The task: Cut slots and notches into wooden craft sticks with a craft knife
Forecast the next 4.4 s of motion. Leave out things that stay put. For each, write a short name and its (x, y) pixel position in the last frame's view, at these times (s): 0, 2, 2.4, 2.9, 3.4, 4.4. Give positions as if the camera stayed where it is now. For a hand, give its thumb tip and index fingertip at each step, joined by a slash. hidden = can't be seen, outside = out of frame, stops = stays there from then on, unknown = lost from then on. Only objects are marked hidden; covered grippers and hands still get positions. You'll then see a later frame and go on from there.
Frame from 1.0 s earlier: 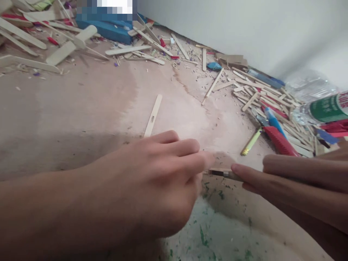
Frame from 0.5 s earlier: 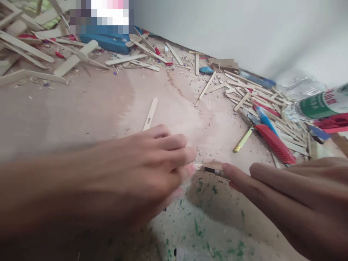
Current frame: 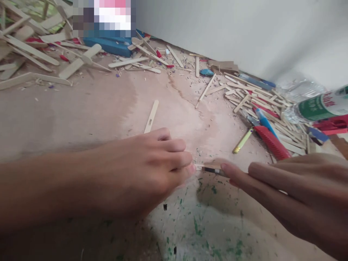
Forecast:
left hand: (170, 174)/(174, 186) (173, 169)/(182, 179) (167, 171)/(172, 188) (165, 171)/(172, 189) (167, 172)/(172, 186) (196, 192)/(198, 178)

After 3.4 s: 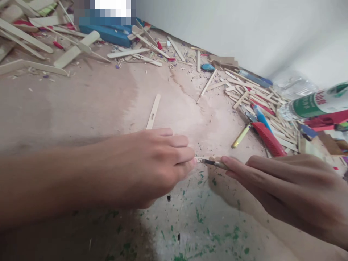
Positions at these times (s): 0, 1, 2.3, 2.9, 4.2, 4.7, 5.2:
craft knife with pale handle: (220, 165) (218, 162) hidden (213, 166) (213, 173) (216, 170) (228, 157)
wooden craft stick: (199, 159) (199, 156) (194, 164) (193, 163) (194, 163) (195, 161) (199, 158)
left hand: (169, 166)/(174, 180) (197, 184)/(199, 171) (197, 178)/(203, 140) (196, 183)/(201, 139) (199, 180)/(200, 140) (206, 168)/(203, 139) (173, 150)/(186, 160)
right hand: (242, 172)/(219, 162) (228, 173)/(215, 162) unknown

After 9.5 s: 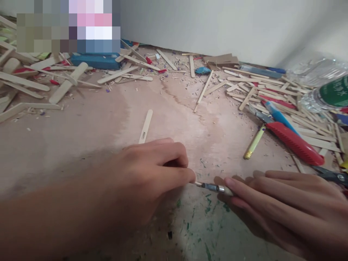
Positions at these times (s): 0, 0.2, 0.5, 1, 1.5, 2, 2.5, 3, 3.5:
craft knife with pale handle: (226, 190) (226, 190) (224, 189) (223, 187) (223, 189) (230, 184) (236, 179) (230, 192) (228, 187)
wooden craft stick: (197, 183) (197, 184) (196, 183) (193, 183) (195, 183) (202, 185) (198, 181) (199, 187) (199, 194)
left hand: (171, 170)/(183, 190) (169, 170)/(184, 191) (172, 169)/(184, 192) (174, 168)/(187, 191) (175, 169)/(182, 193) (172, 169)/(186, 188) (175, 164)/(175, 186) (176, 170)/(176, 192) (179, 171)/(183, 187)
right hand: (232, 193)/(222, 186) (232, 187)/(219, 184) (229, 192)/(220, 183) (226, 199)/(217, 186) (230, 191)/(220, 183) unknown

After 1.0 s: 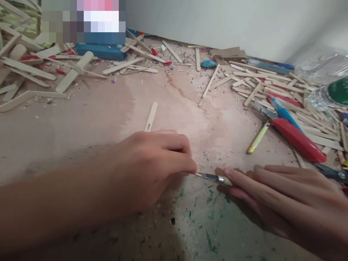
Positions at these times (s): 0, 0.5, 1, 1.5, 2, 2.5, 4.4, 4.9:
craft knife with pale handle: (225, 181) (226, 181) (233, 177) (239, 173) (233, 184) (231, 180) hidden hidden
wooden craft stick: (197, 175) (199, 175) (206, 176) (202, 173) (203, 178) (202, 185) (207, 176) (205, 176)
left hand: (179, 160)/(191, 182) (180, 161)/(186, 184) (177, 160)/(190, 179) (180, 156)/(179, 177) (181, 161)/(180, 183) (184, 162)/(187, 178) (192, 176)/(190, 190) (188, 179)/(189, 192)
right hand: (228, 191)/(220, 179) (232, 183)/(223, 176) unknown

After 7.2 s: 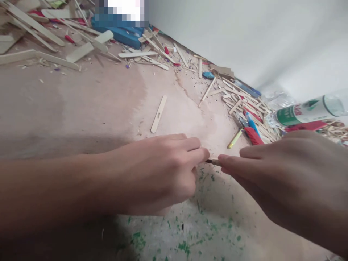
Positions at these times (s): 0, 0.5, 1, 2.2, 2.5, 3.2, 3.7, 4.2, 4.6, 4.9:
craft knife with pale handle: (217, 162) (221, 159) (220, 160) (225, 169) (223, 172) (218, 174) (216, 173) (217, 174) (217, 174) (220, 176)
wooden craft stick: hidden hidden (204, 162) (204, 170) (204, 171) (203, 173) stops
left hand: (187, 171)/(174, 183) (186, 173)/(178, 185) (182, 180)/(171, 188) (194, 163)/(186, 172) (192, 164)/(184, 177) (187, 172)/(174, 186) (190, 169)/(170, 189) (188, 168)/(172, 189) (187, 171)/(174, 187) (179, 174)/(169, 191)
right hand: (231, 185)/(240, 186) (229, 156)/(235, 174) (229, 163)/(218, 159) (238, 173)/(216, 171) (234, 176)/(214, 172) (238, 176)/(236, 198) (246, 187)/(244, 211) (226, 176)/(228, 190) (230, 191)/(215, 177) (232, 183)/(223, 185)

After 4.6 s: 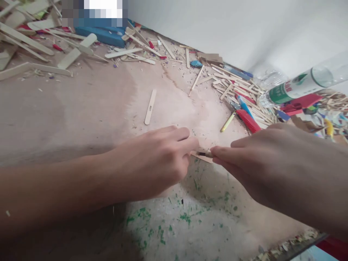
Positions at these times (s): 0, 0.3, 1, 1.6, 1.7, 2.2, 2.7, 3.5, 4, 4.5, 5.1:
craft knife with pale handle: (210, 155) (212, 156) (216, 156) (214, 155) (215, 155) (214, 154) (213, 155) (213, 162) (214, 168) (215, 168) (219, 166)
wooden craft stick: (197, 155) (198, 157) (197, 154) (197, 154) (198, 154) (198, 154) (197, 154) (200, 158) (197, 169) stops
left hand: (183, 155)/(173, 171) (176, 160)/(169, 175) (183, 156)/(175, 171) (186, 154)/(176, 168) (186, 153)/(175, 168) (183, 152)/(175, 169) (183, 151)/(172, 170) (194, 180)/(176, 195) (200, 174)/(204, 148) (198, 180)/(203, 151) (199, 178)/(200, 152)
right hand: (223, 168)/(209, 158) (221, 159)/(217, 164) (227, 161)/(211, 155) (240, 152)/(213, 153) (238, 154)/(213, 153) (237, 153)/(212, 153) (238, 154)/(212, 153) (248, 167)/(213, 161) (242, 172)/(215, 167) (242, 180)/(215, 162) unknown

